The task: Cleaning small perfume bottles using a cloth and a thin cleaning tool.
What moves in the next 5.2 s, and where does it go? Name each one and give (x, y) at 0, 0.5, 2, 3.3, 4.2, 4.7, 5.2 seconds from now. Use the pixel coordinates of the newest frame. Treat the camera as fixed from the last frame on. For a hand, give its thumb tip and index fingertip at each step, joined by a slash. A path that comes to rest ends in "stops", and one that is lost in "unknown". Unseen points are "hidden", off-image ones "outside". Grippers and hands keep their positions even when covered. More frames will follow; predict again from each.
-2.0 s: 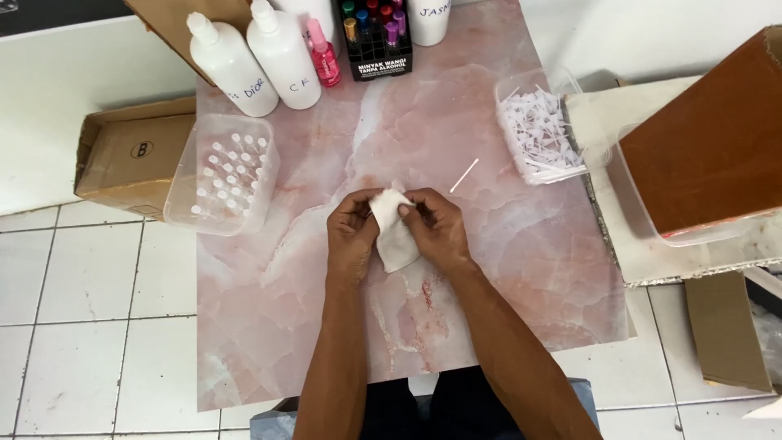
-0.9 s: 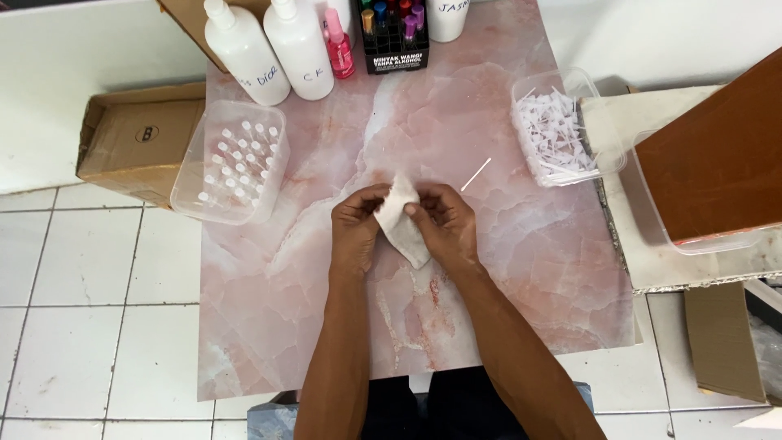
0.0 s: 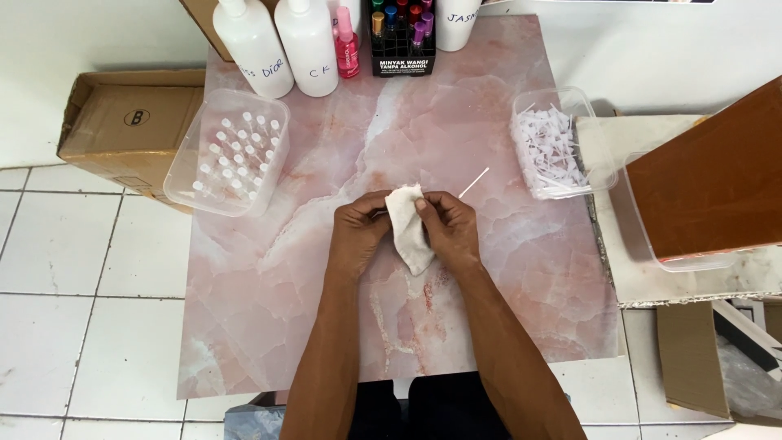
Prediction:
left hand: (406, 211)/(403, 198) (392, 203)/(393, 193) (396, 201)/(404, 210) (382, 206)/(395, 220) (407, 204)/(402, 192) (393, 195)/(400, 185) (420, 221)/(412, 202)
right hand: (419, 201)/(414, 202) (404, 209)/(406, 199) (413, 202)/(403, 191) (395, 226)/(396, 203) (414, 203)/(411, 187) (409, 205)/(407, 203) (421, 200)/(418, 197)

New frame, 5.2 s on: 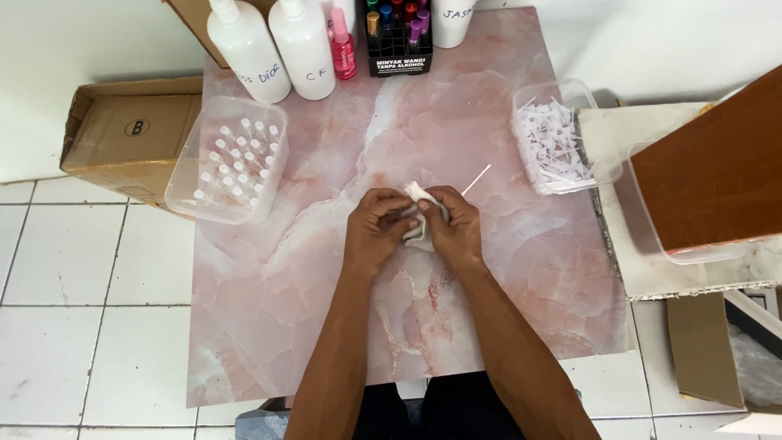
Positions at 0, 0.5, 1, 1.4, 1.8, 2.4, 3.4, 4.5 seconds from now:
white cloth: (418, 218) (426, 210) (407, 217) (413, 223) (400, 212) (426, 227) (403, 265) (486, 243)
small clear glass bottle: (408, 211) (418, 203) (384, 197) (391, 198) (398, 200) (410, 203) (386, 198) (461, 206)
left hand: (422, 221)/(413, 203) (413, 209)/(415, 199) (390, 197)/(378, 192) (401, 196)/(396, 208) (382, 200)/(397, 227) (409, 202)/(415, 209) (377, 196)/(388, 192) (466, 209)/(469, 201)
right hand: (422, 200)/(418, 197) (438, 191)/(428, 193) (415, 209)/(399, 202) (409, 213)/(412, 207) (399, 220)/(392, 206) (417, 204)/(412, 189) (396, 235)/(414, 263) (472, 212)/(468, 208)

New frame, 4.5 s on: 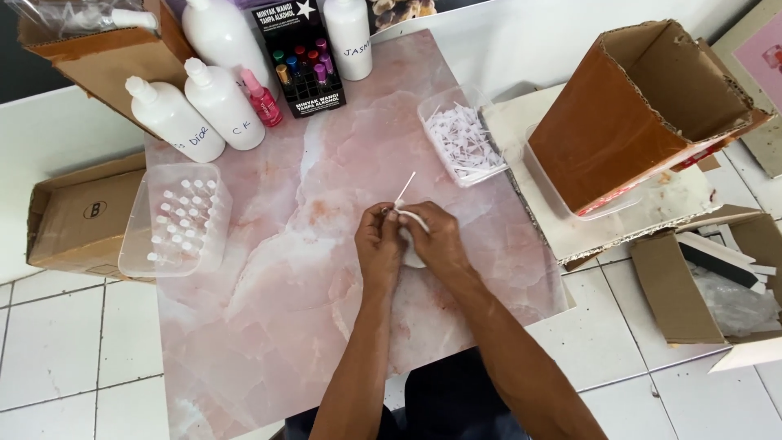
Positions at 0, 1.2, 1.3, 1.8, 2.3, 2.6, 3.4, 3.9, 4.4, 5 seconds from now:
white cloth: (412, 238) (469, 227) stops
white cotton swab: (404, 187) (396, 186) (393, 189) (385, 192) (369, 199) (363, 196) (358, 202) stops
small clear glass bottle: (387, 211) (351, 213) (355, 212) (357, 210) (358, 209) (347, 202) stops
left hand: (393, 213)/(393, 206) (369, 210)/(359, 199) (371, 210)/(362, 200) (376, 209)/(366, 201) (375, 213)/(364, 195) (359, 204)/(350, 189) (349, 201)/(341, 187) (363, 208)/(342, 185) (358, 204)/(344, 185) (349, 201)/(346, 181)
right hand: (399, 215)/(394, 212) (395, 183)/(398, 160) (393, 187)/(396, 168) (388, 188)/(392, 179) (381, 189)/(371, 182) (376, 193)/(371, 189) (365, 206)/(355, 205) (365, 208)/(361, 208) (367, 207)/(360, 201) (368, 200)/(363, 201)

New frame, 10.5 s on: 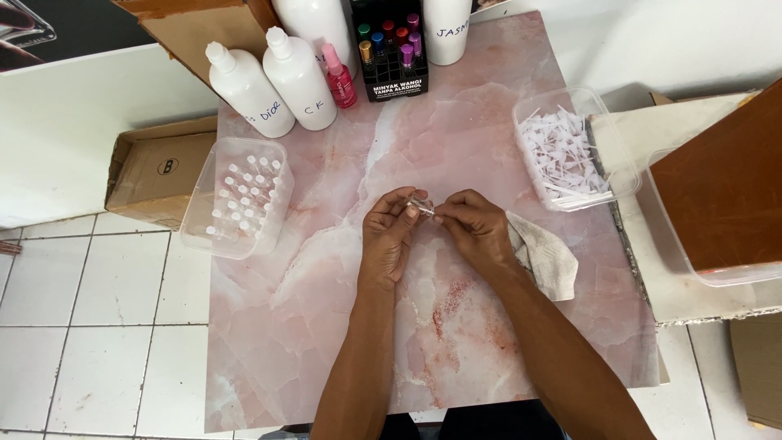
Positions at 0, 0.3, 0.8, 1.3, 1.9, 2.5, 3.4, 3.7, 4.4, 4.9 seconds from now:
right hand: (437, 213)/(430, 214) (438, 215)/(433, 214) (443, 209)/(434, 209) (441, 217)/(435, 218) (435, 214)/(432, 218) (432, 222)/(428, 222) (434, 216)/(428, 214) (431, 218)/(421, 219) (431, 221)/(422, 220) (425, 225)/(427, 219)

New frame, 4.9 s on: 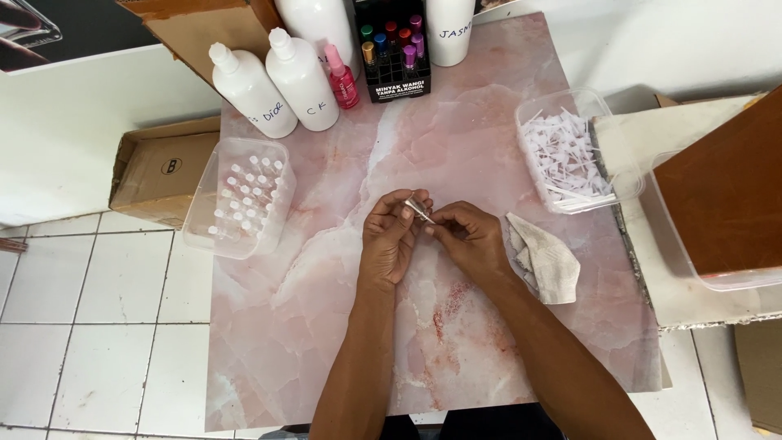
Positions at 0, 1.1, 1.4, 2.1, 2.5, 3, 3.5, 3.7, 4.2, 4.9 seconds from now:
white cotton swab: (425, 216) (419, 218) (419, 217) (421, 215) (418, 218) (460, 202) (452, 216) (459, 214) (465, 211) (430, 211)
small clear glass bottle: (415, 207) (403, 201) (401, 201) (413, 205) (397, 203) (411, 206) (426, 216) (426, 215) (428, 216) (408, 205)
left hand: (412, 209)/(410, 193) (401, 205)/(392, 196) (396, 205)/(390, 194) (413, 208)/(407, 188) (399, 203)/(390, 190) (403, 202)/(395, 199) (419, 209)/(412, 205) (420, 209)/(414, 207) (420, 209)/(415, 207) (401, 202)/(388, 194)
right hand: (426, 226)/(428, 220) (431, 225)/(419, 223) (431, 225)/(421, 223) (431, 223)/(424, 219) (430, 228)/(424, 225) (441, 214)/(444, 207) (438, 215)/(442, 212) (441, 217)/(446, 211) (446, 215)/(448, 210) (437, 222)/(426, 206)

